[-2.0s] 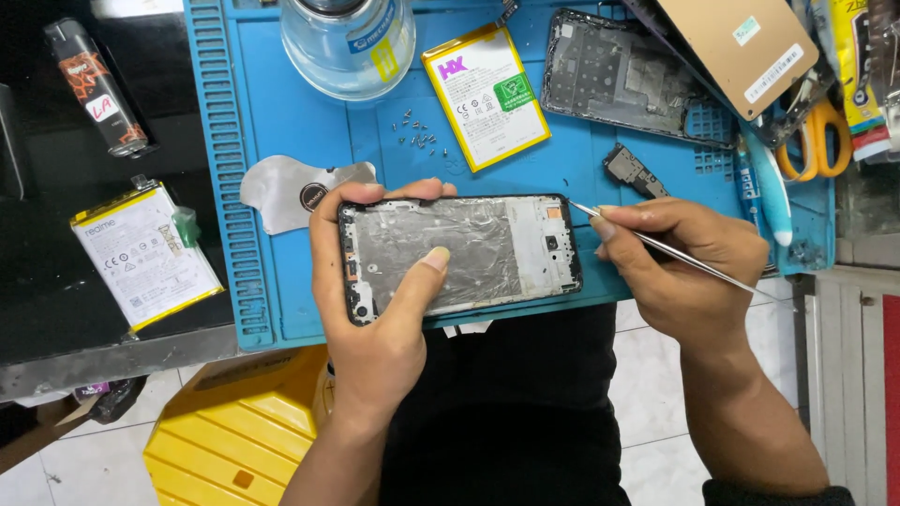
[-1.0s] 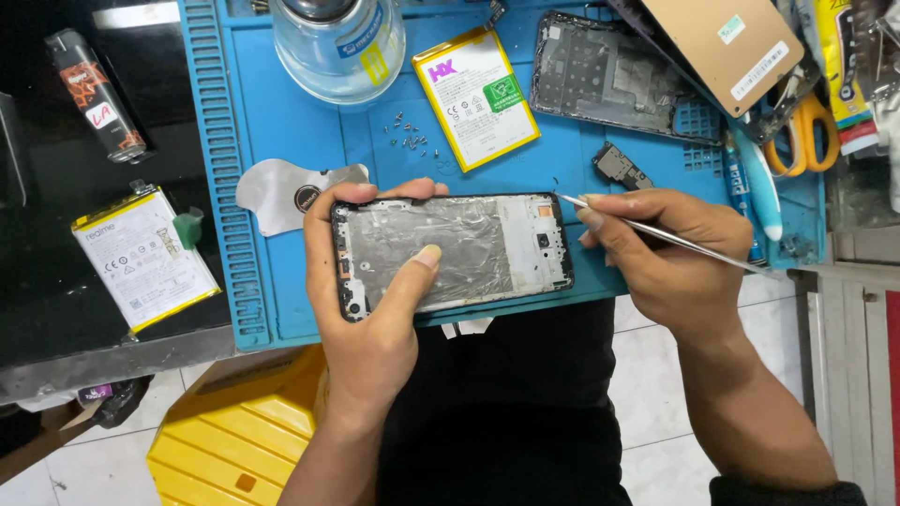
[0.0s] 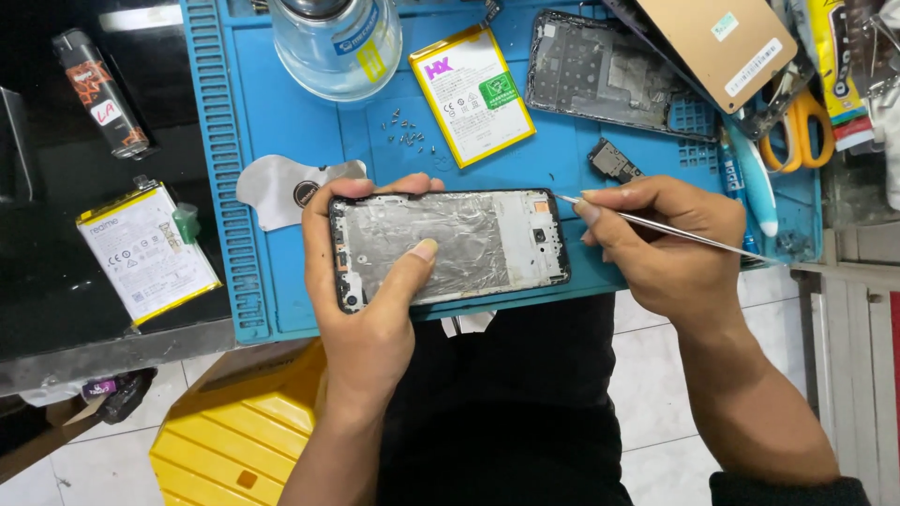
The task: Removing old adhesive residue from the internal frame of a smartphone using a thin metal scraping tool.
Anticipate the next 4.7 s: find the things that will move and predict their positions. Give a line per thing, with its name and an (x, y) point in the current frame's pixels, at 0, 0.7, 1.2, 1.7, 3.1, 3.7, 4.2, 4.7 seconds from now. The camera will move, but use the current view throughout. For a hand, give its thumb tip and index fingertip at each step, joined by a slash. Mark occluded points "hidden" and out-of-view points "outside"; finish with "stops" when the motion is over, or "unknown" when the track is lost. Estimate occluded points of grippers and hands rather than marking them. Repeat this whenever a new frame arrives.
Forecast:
smartphone internal frame: (449, 250) (446, 249) (450, 250) (447, 248) (447, 257) (437, 234) stops
thin metal tweezers: (667, 229) (658, 224) (689, 218) (640, 284) (723, 276) (709, 284) (678, 257) (617, 279)
left hand: (424, 245)/(371, 200) (424, 243)/(371, 197) (424, 246)/(371, 198) (423, 249)/(369, 201) (431, 251)/(386, 172) (399, 207)/(356, 160) (391, 196)/(333, 149) (392, 196)/(332, 151)
right hand: (582, 208)/(591, 201) (580, 209)/(586, 195) (609, 211)/(613, 201) (597, 254)/(601, 247) (616, 257)/(634, 244) (634, 233)/(624, 243) (632, 211)/(624, 203) (578, 238)/(555, 215)

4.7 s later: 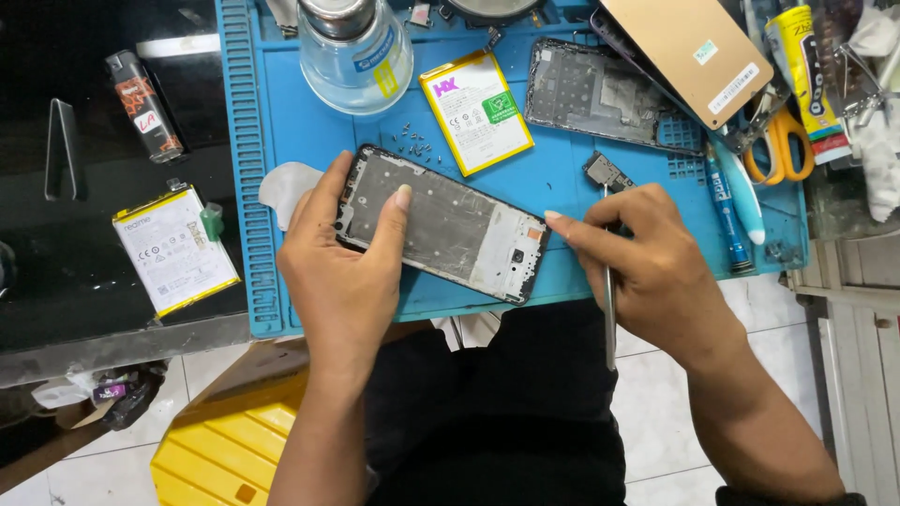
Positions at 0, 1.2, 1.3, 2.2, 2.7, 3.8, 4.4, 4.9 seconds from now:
thin metal tweezers: (609, 275) (607, 274) (621, 285) (661, 275) (642, 280) (643, 266) (647, 264) (646, 254)
right hand: (572, 238)/(550, 215) (562, 230)/(567, 219) (570, 235)/(575, 224) (577, 247)/(610, 246) (565, 250)/(594, 251) (566, 245)/(592, 244) (577, 247)/(581, 234) (582, 241)/(583, 228)

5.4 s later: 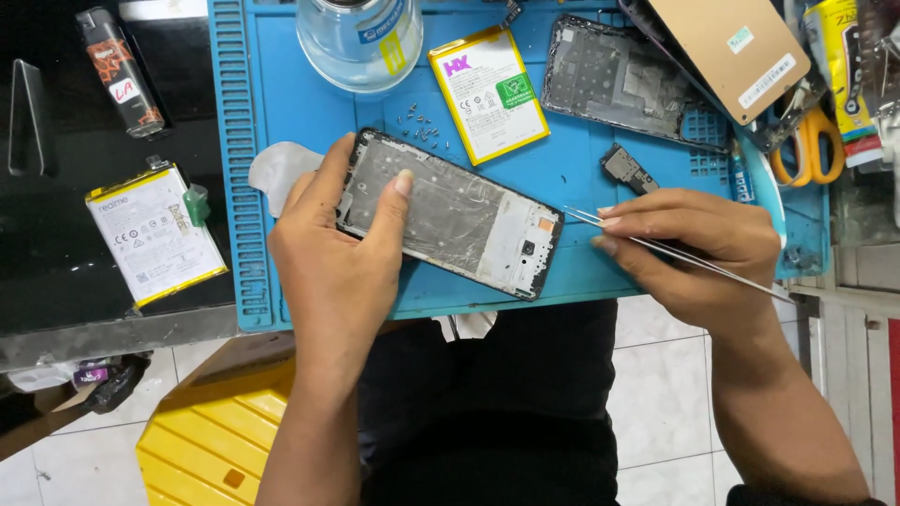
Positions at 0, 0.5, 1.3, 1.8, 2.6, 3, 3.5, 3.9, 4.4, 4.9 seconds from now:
thin metal tweezers: (679, 254) (667, 255) (675, 257) (678, 254) (667, 254) (671, 256) (681, 255) (670, 254) (676, 261) (661, 266)

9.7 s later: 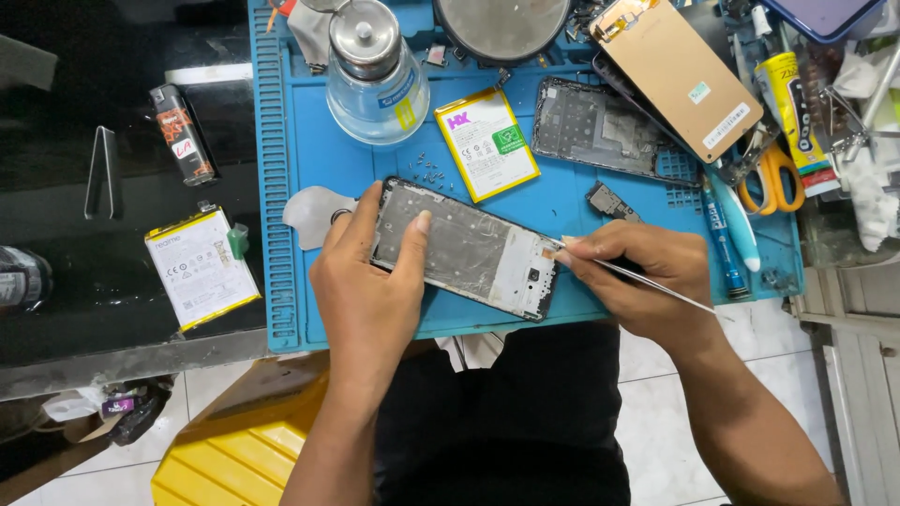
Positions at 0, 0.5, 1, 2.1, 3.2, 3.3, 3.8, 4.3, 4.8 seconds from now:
thin metal tweezers: (636, 277) (655, 280) (641, 280) (633, 279) (636, 283) (647, 285) (639, 282) (641, 279) (651, 279)

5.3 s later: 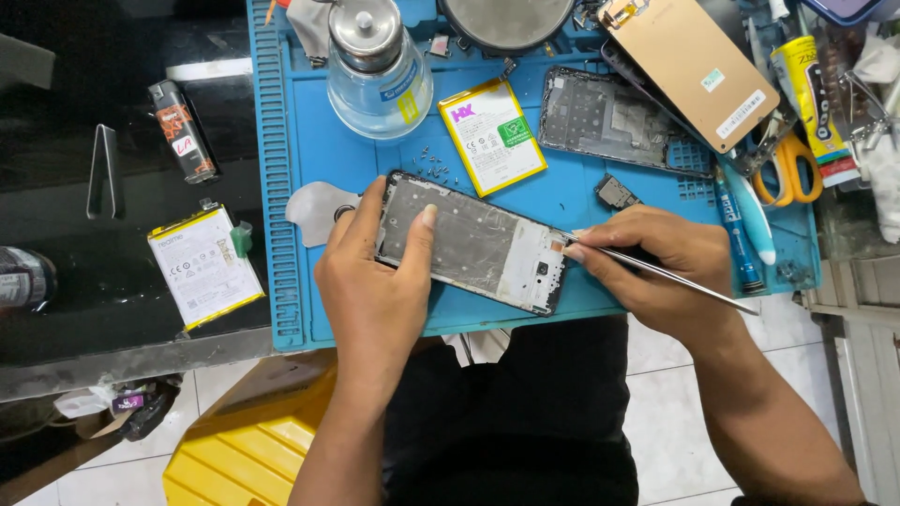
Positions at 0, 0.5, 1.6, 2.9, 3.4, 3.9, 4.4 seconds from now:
right hand: (570, 256)/(582, 238) (565, 253)/(580, 240) (558, 249)/(572, 242) (561, 254)/(579, 246) (558, 250)/(576, 246) (555, 252)/(567, 234) (551, 248)/(566, 237)

